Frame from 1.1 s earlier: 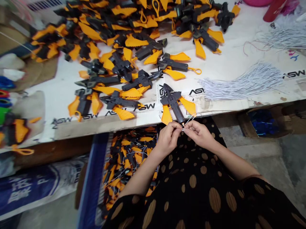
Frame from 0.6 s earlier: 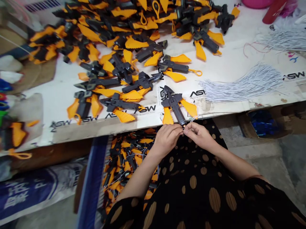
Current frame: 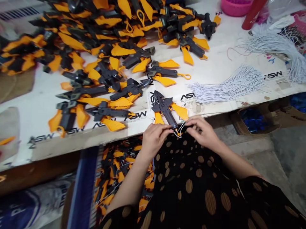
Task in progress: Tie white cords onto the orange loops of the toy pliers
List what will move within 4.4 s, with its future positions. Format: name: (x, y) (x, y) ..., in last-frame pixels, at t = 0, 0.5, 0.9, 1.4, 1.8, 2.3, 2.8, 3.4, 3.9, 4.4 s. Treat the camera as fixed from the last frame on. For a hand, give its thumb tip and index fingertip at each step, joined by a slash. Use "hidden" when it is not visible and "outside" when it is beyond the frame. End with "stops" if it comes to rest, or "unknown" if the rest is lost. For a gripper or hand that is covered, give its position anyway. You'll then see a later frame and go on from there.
black and orange toy pliers: (165, 108) (156, 120) (95, 170) hidden hidden hidden hidden hidden hidden hidden
black and orange toy pliers: (108, 114) (108, 114) (108, 114) (108, 113) (162, 106) (164, 107) (163, 108) (159, 106) (155, 106) (147, 108)
white cord: (181, 128) (180, 139) hidden hidden hidden hidden hidden hidden hidden hidden
white cord: hidden hidden hidden (194, 117) (186, 117) (177, 128) (172, 129) (172, 128) (157, 132) (154, 131)
left hand: (173, 130)/(171, 128) (158, 132)/(150, 121) (105, 161)/(95, 160) (129, 121)/(132, 110) (162, 128)/(173, 122) (175, 134)/(170, 130) (172, 134)/(170, 130) (169, 130)/(172, 130) (144, 137)/(150, 138) (148, 135)/(154, 136)
right hand: (189, 128)/(187, 126) (206, 103)/(206, 102) (207, 102)/(207, 100) (204, 115)/(202, 112) (192, 117)/(191, 117) (178, 130)/(174, 130) (175, 129)/(173, 130) (172, 129)/(170, 127) (167, 131)/(163, 127) (159, 129)/(159, 130)

